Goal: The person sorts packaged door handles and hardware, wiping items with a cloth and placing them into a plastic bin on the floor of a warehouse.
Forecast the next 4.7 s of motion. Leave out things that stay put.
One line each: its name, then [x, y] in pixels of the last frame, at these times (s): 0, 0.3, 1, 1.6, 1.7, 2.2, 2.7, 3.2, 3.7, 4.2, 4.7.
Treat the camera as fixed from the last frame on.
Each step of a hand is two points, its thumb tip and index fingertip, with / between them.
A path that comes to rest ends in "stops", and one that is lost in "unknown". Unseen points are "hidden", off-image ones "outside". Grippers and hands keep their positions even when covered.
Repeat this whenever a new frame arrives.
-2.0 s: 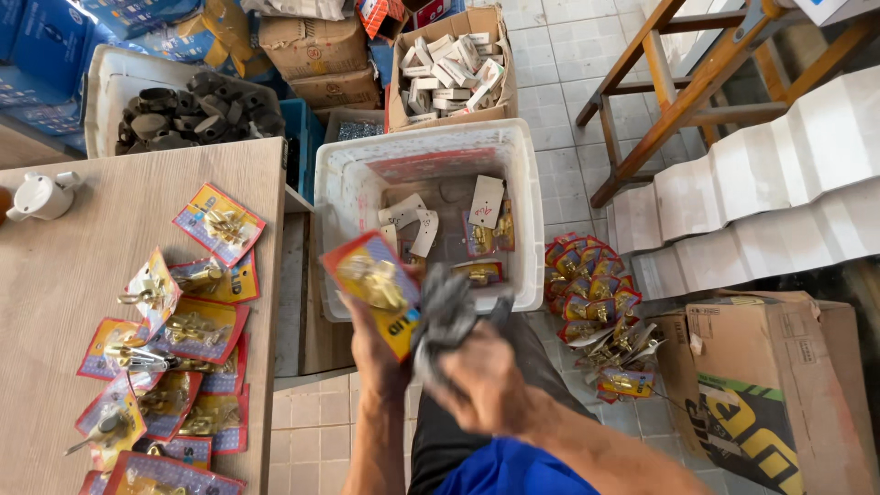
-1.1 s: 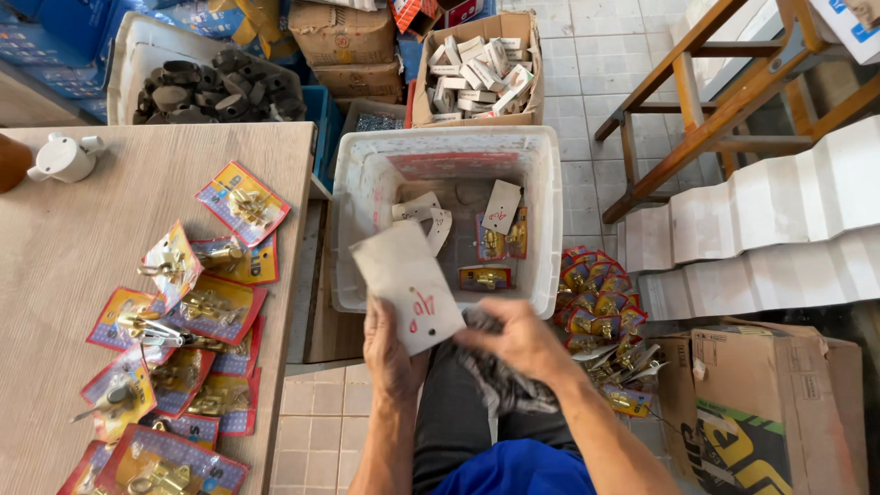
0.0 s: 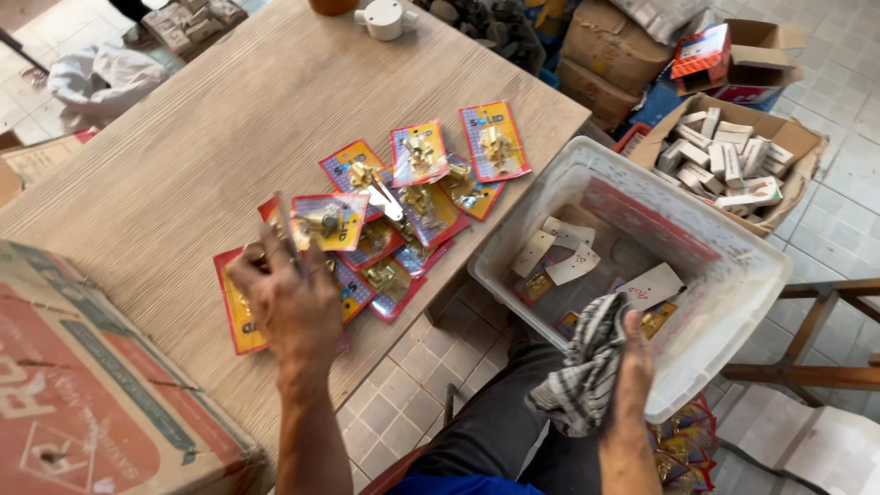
grey checkered cloth: [584, 364] [402, 323] [675, 355] [707, 482] [700, 467] [679, 343] [649, 330] [585, 344] [624, 356] [604, 371] [623, 412]
brass latch blister pack: [286, 234] [290, 242] hidden hidden hidden hidden hidden [316, 256] stops
brass latch blister pack: [657, 320] [657, 320] [657, 320] [645, 330] [645, 327] [673, 321] [592, 370] [574, 314] [559, 315] [572, 309] [601, 353]
left hand: [315, 250]/[267, 231] [329, 246]/[295, 229] [671, 385]/[630, 385] [646, 334]/[632, 331] [647, 330]/[633, 332] [651, 352]/[645, 347] [590, 350]/[602, 377] [544, 311]/[575, 285] [533, 292]/[592, 301] [537, 307]/[603, 301] [607, 330]/[629, 293]
right hand: [632, 320]/[606, 322] [417, 323]/[418, 281] [661, 387]/[672, 373] outside/[757, 482] [757, 491]/[744, 467] [668, 354]/[676, 338] [628, 351]/[642, 344] [568, 382]/[568, 360] [572, 423]/[604, 352] [583, 413]/[600, 372] [642, 384]/[646, 397]

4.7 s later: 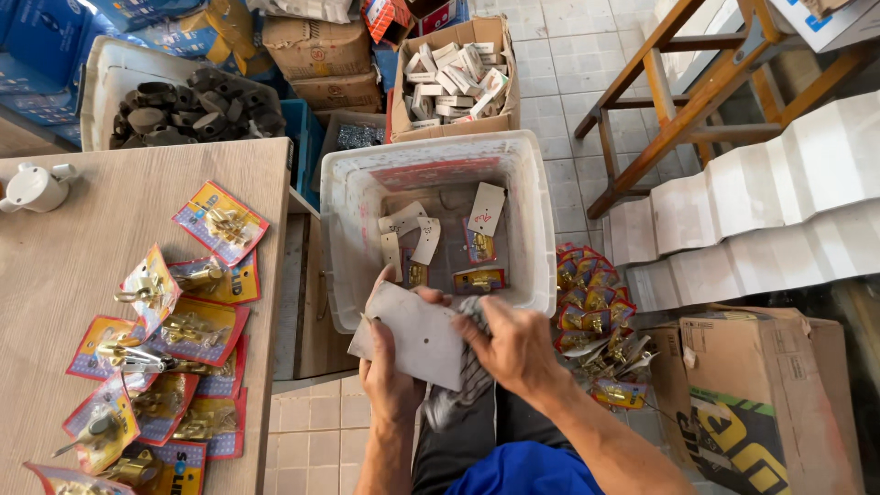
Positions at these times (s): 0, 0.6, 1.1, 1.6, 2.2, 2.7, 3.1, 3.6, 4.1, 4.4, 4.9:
grey checkered cloth: [467, 360] [413, 298] [406, 347] [460, 362] [506, 334] [501, 333] [474, 271] [445, 288] [468, 253] [453, 327] [463, 308]
brass latch blister pack: [410, 337] [417, 354] [55, 349] [79, 393] [90, 381] [99, 370] [106, 363] stops
brass latch blister pack: [417, 274] [417, 274] [417, 274] [417, 274] [416, 278] [416, 282] [457, 273] [416, 286] [469, 327] [432, 291] [410, 251]
left hand: [375, 331]/[392, 276] [432, 353]/[438, 373] [114, 347]/[3, 333] [229, 326]/[164, 310] [415, 292]/[413, 290] [414, 302]/[414, 298] [464, 315]/[455, 317] [387, 276]/[435, 249] [443, 323]/[457, 270] [417, 307]/[425, 261] [358, 205]/[401, 176]
right hand: [459, 331]/[481, 331] [419, 312]/[410, 304] [399, 294]/[417, 319] [459, 305]/[448, 330] [525, 301]/[493, 320] [516, 299]/[488, 321] [466, 292]/[464, 275] [444, 329]/[443, 313] [465, 303]/[455, 259] [454, 374]/[449, 337] [466, 375]/[466, 366]

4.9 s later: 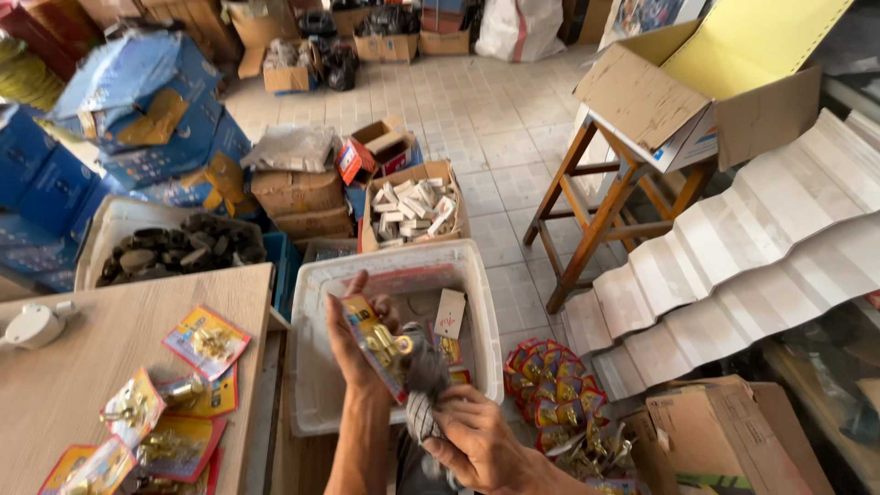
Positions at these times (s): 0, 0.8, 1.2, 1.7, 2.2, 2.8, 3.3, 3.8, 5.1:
grey checkered cloth: [425, 385] [456, 382] [453, 359] [374, 367] [290, 378] [283, 432] [400, 409] [451, 347] [449, 374]
brass latch blister pack: [378, 344] [416, 311] [397, 327] [329, 367] [211, 445] outside outside hidden hidden
brass latch blister pack: [359, 367] [359, 367] [359, 367] [359, 367] [359, 367] [359, 367] [359, 367] [359, 367] [383, 342]
left hand: [333, 308]/[367, 283] [379, 295]/[412, 317] [371, 304]/[392, 346] [262, 374]/[299, 363] [200, 470]/[193, 417] outside outside [439, 328]/[433, 361] [370, 349]/[390, 351]
right hand: [431, 442]/[434, 441] [452, 374]/[468, 352] [451, 344]/[452, 316] [365, 393]/[372, 373] [312, 360]/[250, 369] [251, 349]/[253, 389] [411, 349]/[370, 374] [487, 324]/[451, 320] [448, 380]/[444, 380]

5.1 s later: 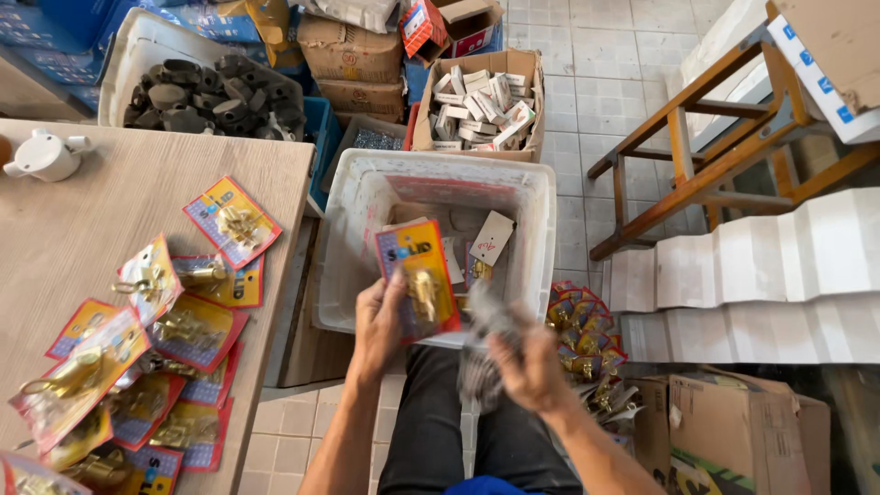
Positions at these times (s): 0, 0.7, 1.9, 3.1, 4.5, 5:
grey checkered cloth: [488, 344] [483, 285] [491, 360] [544, 347] [379, 311] [388, 364]
brass latch blister pack: [418, 279] [457, 313] [460, 329] [496, 311] [369, 417] [2, 415]
left hand: [403, 285]/[424, 290] [459, 345]/[473, 295] [465, 345]/[484, 315] [463, 322]/[475, 296] [388, 456]/[384, 456] outside
right hand: [486, 354]/[479, 344] [485, 323]/[496, 263] [462, 350]/[489, 360] [506, 337]/[508, 353] [372, 327]/[392, 332] [374, 350]/[385, 374]

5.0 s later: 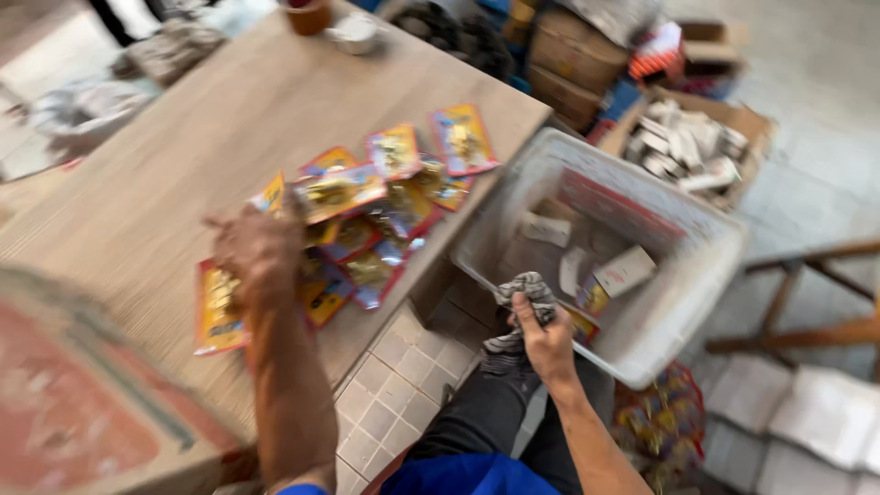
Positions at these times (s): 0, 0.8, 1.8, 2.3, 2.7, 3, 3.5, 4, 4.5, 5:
grey checkered cloth: [520, 316] [631, 320] [634, 288] [610, 392] [574, 341] [608, 396] [634, 350] [701, 350] [646, 439] [579, 374]
brass latch blister pack: [272, 199] hidden hidden [280, 223] stops
brass latch blister pack: [546, 228] [546, 228] [573, 292] [622, 280] [588, 277] [581, 296] [592, 358] [627, 335] [613, 293] [538, 290]
left hand: [276, 206]/[253, 239] [612, 273]/[590, 299] [580, 268]/[601, 290] [597, 322]/[606, 266] [550, 257]/[610, 293] [556, 279]/[598, 297] [603, 362]/[605, 366] [627, 329]/[612, 344] [591, 293]/[603, 299] [528, 285]/[540, 294]
right hand: [517, 298]/[512, 324] [679, 342]/[652, 318] [620, 302]/[628, 282] [627, 382]/[618, 344] [540, 361]/[566, 339] [651, 371]/[620, 384] [623, 329]/[635, 332] [660, 357]/[705, 335] [646, 384]/[647, 375] [600, 375]/[600, 344]

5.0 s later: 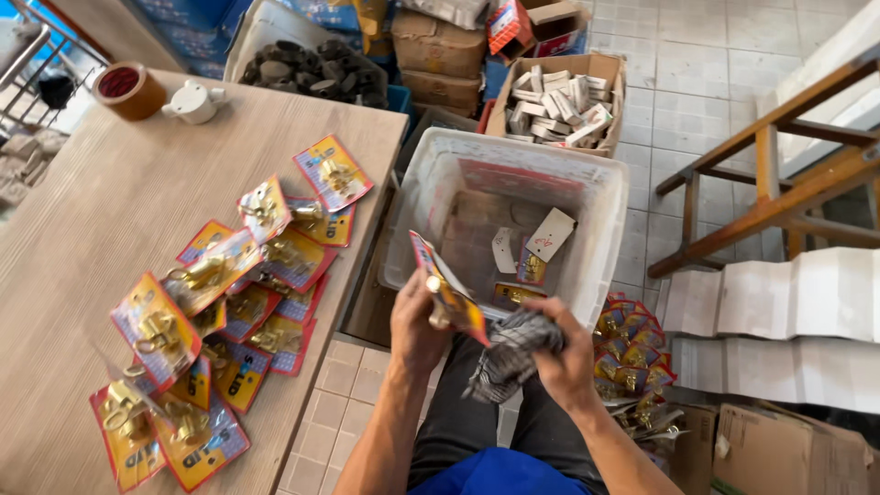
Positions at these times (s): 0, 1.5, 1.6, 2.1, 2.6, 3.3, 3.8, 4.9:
grey checkered cloth: [512, 353] [276, 364] [295, 352] [397, 326] [440, 330] [461, 326] [455, 324] [493, 339]
brass latch blister pack: [447, 289] [323, 348] [342, 338] [441, 330] [474, 351] [488, 353] [485, 351] [516, 373]
metal stapler with yellow tips: hidden [358, 234] [412, 236] [512, 328] [526, 356] [548, 331] [552, 321] [538, 354]
left hand: [437, 287]/[453, 290] [303, 359]/[324, 391] [326, 353]/[346, 367] [422, 331]/[443, 348] [474, 340]/[480, 351] [487, 348]/[481, 373] [481, 345]/[475, 374] [555, 398]/[512, 371]
right hand: [531, 348]/[521, 318] [391, 247]/[387, 234] [454, 240]/[436, 228] [481, 313]/[479, 297] [491, 325]/[486, 344] [568, 298]/[554, 283] [547, 304]/[552, 288] [572, 306]/[546, 343]

